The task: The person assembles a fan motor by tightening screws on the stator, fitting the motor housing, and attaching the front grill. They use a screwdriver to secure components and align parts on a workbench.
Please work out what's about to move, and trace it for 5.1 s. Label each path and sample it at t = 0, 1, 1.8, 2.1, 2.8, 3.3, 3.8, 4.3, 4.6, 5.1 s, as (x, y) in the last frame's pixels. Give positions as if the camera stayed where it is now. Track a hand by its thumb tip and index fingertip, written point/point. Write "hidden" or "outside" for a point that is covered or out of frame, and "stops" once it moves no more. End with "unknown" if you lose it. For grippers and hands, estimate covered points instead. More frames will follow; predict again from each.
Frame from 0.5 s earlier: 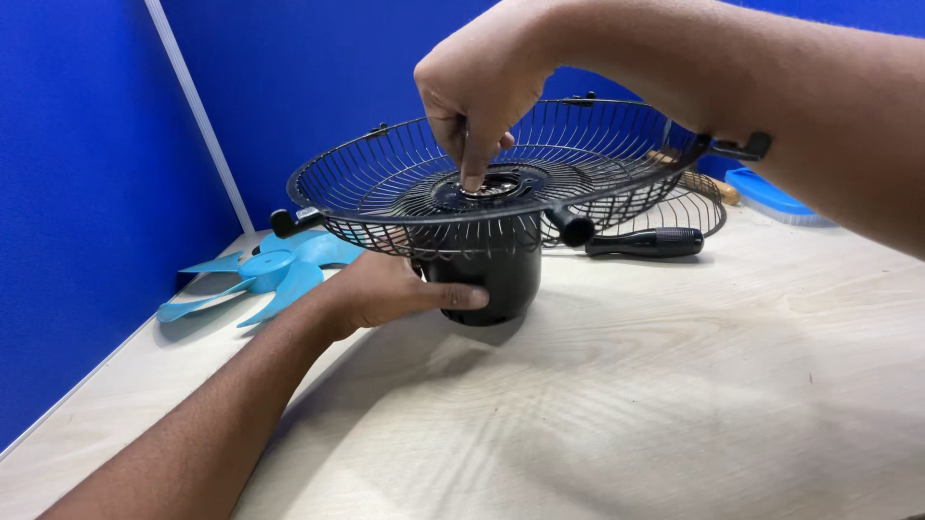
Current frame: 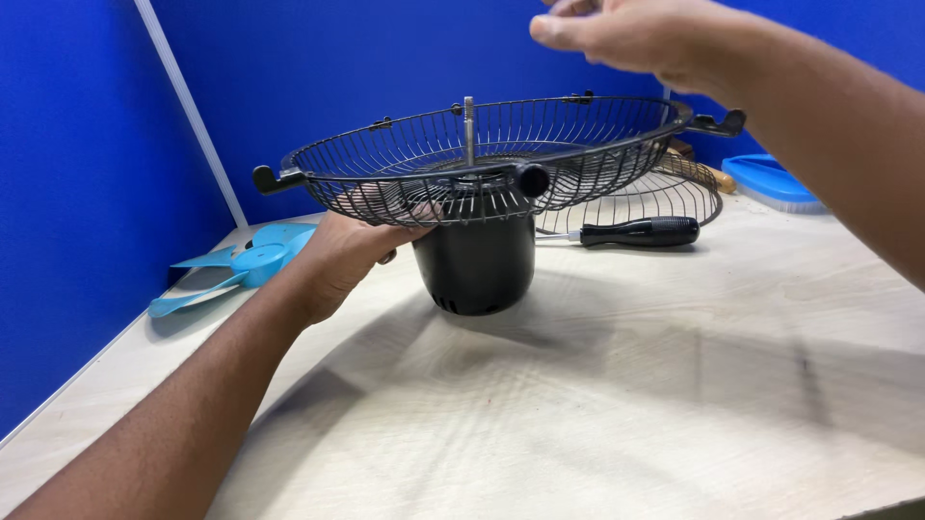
black wire rear fan grill with clips: (480, 168) (461, 174) (461, 175) (458, 175) (471, 182) (491, 206) (482, 207) (482, 202) (494, 205) (468, 183)
black fan motor with metal shaft: (476, 257) (471, 257) (474, 264) (471, 265) (483, 278) (497, 310) (482, 316) (478, 310) (491, 312) (486, 276)
left hand: (436, 214)/(422, 221) (373, 214)/(367, 211) (244, 138)/(348, 168) (265, 145)/(358, 166) (486, 270)/(477, 227) (461, 298)/(472, 252) (300, 161)/(340, 201) (278, 128)/(313, 176) (383, 275)/(402, 264) (479, 268)/(468, 231)
right hand: (541, 38)/(560, 23) (533, 90)/(515, 57) (463, 133)/(445, 133) (459, 132)/(452, 130) (454, 132)/(456, 131) (470, 154)/(473, 158) (502, 154)/(475, 137) (581, 185)/(517, 155) (606, 202)/(546, 164) (556, 182)/(510, 151)

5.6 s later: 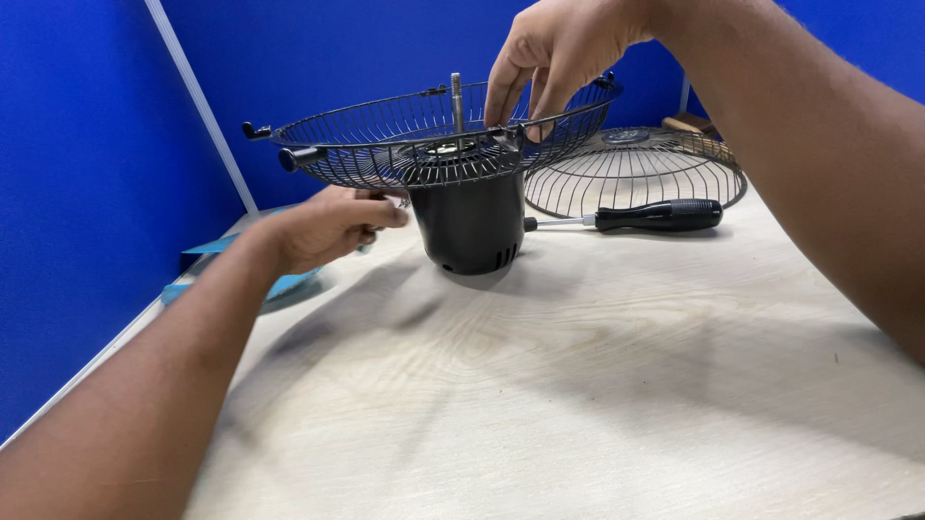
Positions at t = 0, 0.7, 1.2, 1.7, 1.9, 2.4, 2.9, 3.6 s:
black wire rear fan grill with clips: (451, 142) (440, 158) (437, 159) (440, 154) (445, 154) (445, 153) (444, 159) (440, 159)
small screw: hidden hidden hidden hidden (392, 81) (408, 131) (411, 162) hidden
left hand: (412, 213)/(412, 213) (236, 160)/(271, 163) (197, 106)/(228, 95) (336, 48)/(368, 55) (372, 80)/(397, 81) (403, 120)/(397, 120) (409, 157)/(399, 144) (397, 170)/(395, 154)
right hand: (528, 138)/(492, 118) (507, 148)/(468, 135) (497, 152)/(470, 136) (501, 151)/(472, 134) (503, 151)/(474, 134) (502, 147)/(474, 133) (488, 153)/(466, 125) (569, 151)/(541, 164)

